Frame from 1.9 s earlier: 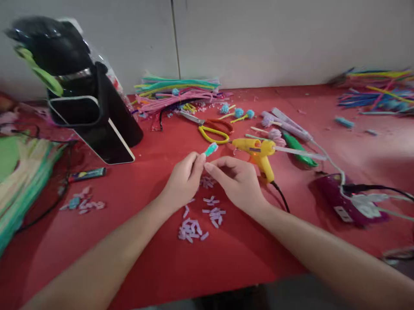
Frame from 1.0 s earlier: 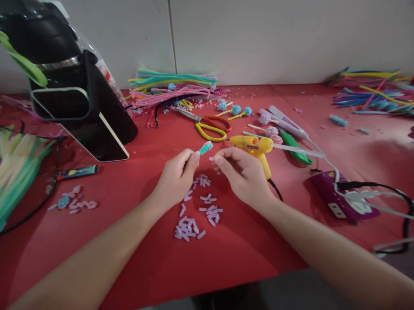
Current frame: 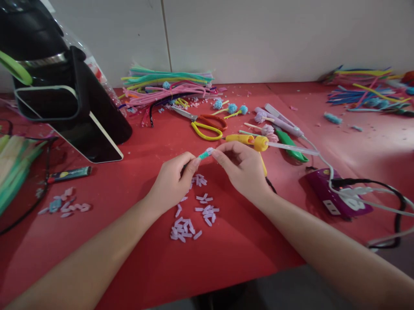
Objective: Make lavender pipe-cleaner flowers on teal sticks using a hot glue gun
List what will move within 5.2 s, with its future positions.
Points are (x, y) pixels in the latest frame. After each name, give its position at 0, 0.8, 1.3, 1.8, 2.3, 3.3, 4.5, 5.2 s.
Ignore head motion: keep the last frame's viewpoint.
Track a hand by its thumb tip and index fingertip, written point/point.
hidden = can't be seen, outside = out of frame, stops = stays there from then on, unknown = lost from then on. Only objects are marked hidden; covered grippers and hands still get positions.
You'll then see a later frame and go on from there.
teal stick with lavender flower head: (205, 154) (205, 155) (207, 157) (204, 153) (198, 149) stops
yellow hot glue gun: (251, 143) (251, 143) (251, 143) (251, 143) (250, 147) (240, 155) (240, 154) (247, 148)
left hand: (158, 153)/(151, 168) (158, 155)/(152, 168) (160, 157)/(154, 171) (157, 154)/(150, 169) (150, 145)/(143, 165) stops
right hand: (172, 145)/(174, 151) (169, 149)/(168, 153) (170, 149)/(170, 155) (172, 149)/(172, 157) (201, 155)/(227, 162) (187, 161)/(190, 164) (188, 160)/(196, 168) (199, 165)/(228, 167)

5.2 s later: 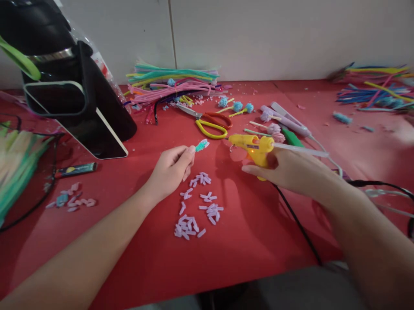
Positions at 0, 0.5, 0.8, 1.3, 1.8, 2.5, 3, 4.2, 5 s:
teal stick with lavender flower head: (201, 146) (200, 146) (201, 147) (203, 147) (202, 149) (206, 149) (203, 148) (207, 156) (207, 155)
short lavender pipe-cleaner piece: hidden hidden hidden (203, 165) (201, 161) (202, 162) (213, 152) (213, 151) hidden
left hand: (153, 142)/(147, 161) (154, 141)/(149, 160) (154, 142)/(149, 161) (158, 144)/(154, 162) (159, 146)/(149, 164) (161, 149)/(154, 165) (159, 144)/(150, 163) (164, 151)/(154, 169) (163, 150)/(160, 167)
right hand: (203, 163)/(234, 167) (159, 180)/(154, 188) (162, 176)/(161, 183) (166, 161)/(164, 162) (163, 156)/(162, 160) (162, 156)/(165, 165) (178, 144)/(180, 151) (176, 143)/(178, 149) (174, 152)/(173, 151)

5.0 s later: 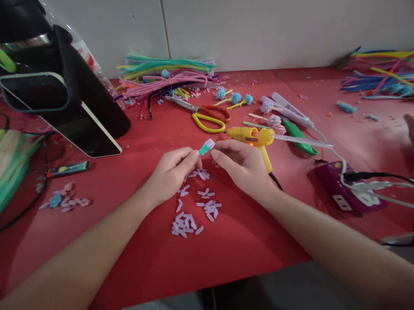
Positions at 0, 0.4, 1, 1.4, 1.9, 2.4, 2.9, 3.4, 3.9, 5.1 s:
teal stick with lavender flower head: (205, 149) (206, 150) (206, 152) (207, 153) (208, 153) (201, 147) (197, 144) stops
yellow hot glue gun: (255, 138) (255, 138) (255, 138) (255, 138) (255, 138) (255, 138) (255, 143) (246, 150) (246, 150) hidden
left hand: (158, 146)/(156, 164) (160, 147)/(158, 160) (161, 149)/(156, 163) (164, 152)/(159, 164) (164, 152)/(159, 164) (154, 143)/(150, 160) (150, 140)/(144, 157) (150, 141)/(143, 158) (151, 141)/(144, 158) (150, 139)/(148, 156)
right hand: (170, 148)/(169, 146) (168, 147)/(169, 148) (167, 150)/(169, 151) (168, 147)/(169, 150) (167, 145)/(170, 150) (208, 170)/(245, 181) (196, 146)/(197, 148) (191, 153)/(192, 156) (190, 154)/(197, 160) unknown

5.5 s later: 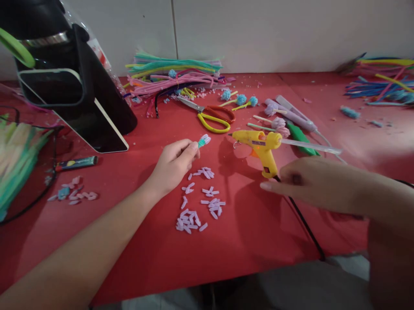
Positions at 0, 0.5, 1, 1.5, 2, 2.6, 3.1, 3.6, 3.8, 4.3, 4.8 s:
teal stick with lavender flower head: (203, 142) (203, 142) (204, 142) (207, 142) (211, 144) (210, 143) (210, 148) (211, 151) (210, 149) (208, 141) (212, 143)
short lavender pipe-cleaner piece: hidden hidden (215, 164) (207, 158) (207, 160) (210, 157) (219, 148) (218, 150) (216, 152) (211, 153) (211, 155)
left hand: (156, 137)/(154, 153) (158, 138)/(155, 153) (158, 138)/(157, 152) (161, 139)/(160, 154) (165, 143)/(160, 157) (165, 141)/(157, 158) (165, 142)/(154, 160) (166, 145)/(155, 162) (165, 143)/(154, 161) (168, 140)/(159, 156) (172, 140)/(159, 157)
right hand: (217, 182)/(253, 190) (172, 191)/(171, 193) (176, 159)/(177, 162) (168, 154)/(170, 159) (165, 156)/(168, 160) (170, 151)/(173, 155) (180, 143)/(182, 148) (178, 144)/(179, 148) (178, 145)/(180, 150) (174, 147)/(177, 153) (173, 150)/(176, 156)

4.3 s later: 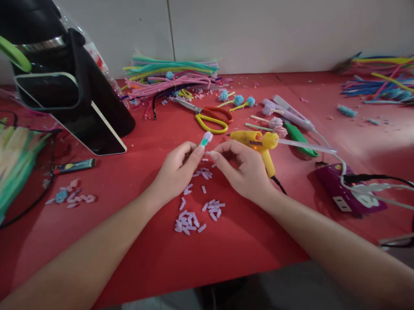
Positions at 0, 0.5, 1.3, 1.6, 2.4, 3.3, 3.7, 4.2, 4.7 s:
teal stick with lavender flower head: (205, 141) (209, 143) (206, 142) (203, 142) (209, 151) (209, 156) (211, 163) stops
short lavender pipe-cleaner piece: (208, 153) (208, 155) (212, 153) (219, 148) (216, 149) hidden hidden hidden hidden
left hand: (165, 141)/(156, 157) (169, 141)/(157, 158) (162, 141)/(156, 158) (159, 141)/(153, 157) (163, 146)/(153, 162) (161, 150)/(150, 166) (169, 158)/(154, 169) (171, 158)/(156, 169) (165, 155)/(147, 172)
right hand: (171, 148)/(174, 153) (170, 151)/(174, 157) (175, 148)/(177, 154) (182, 140)/(183, 147) (176, 143)/(178, 148) (180, 152)/(176, 141) (173, 166)/(172, 151) (174, 165)/(173, 153) (178, 164)/(171, 153)

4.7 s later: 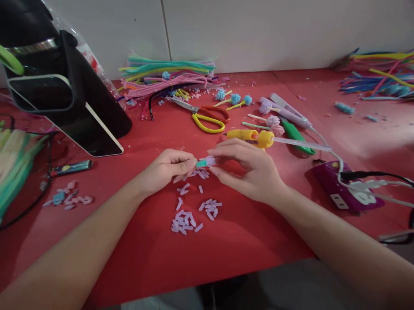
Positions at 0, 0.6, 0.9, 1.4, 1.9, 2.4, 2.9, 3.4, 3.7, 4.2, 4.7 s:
left hand: (160, 155)/(143, 172) (159, 156)/(141, 172) (158, 157)/(139, 173) (160, 158)/(141, 173) (160, 158)/(143, 172) (160, 159)/(143, 173) (160, 160)/(148, 172) (162, 163)/(151, 173) (162, 163)/(151, 172) (162, 163)/(152, 172) (162, 161)/(155, 170)
right hand: (173, 164)/(166, 153) (172, 165)/(166, 157) (170, 165)/(165, 164) (171, 166)/(168, 158) (171, 158)/(170, 155) (171, 155)/(169, 159) (173, 152)/(169, 157) (166, 158)/(169, 160) (174, 149)/(171, 153) (174, 148)/(172, 158) (169, 155)/(171, 157)

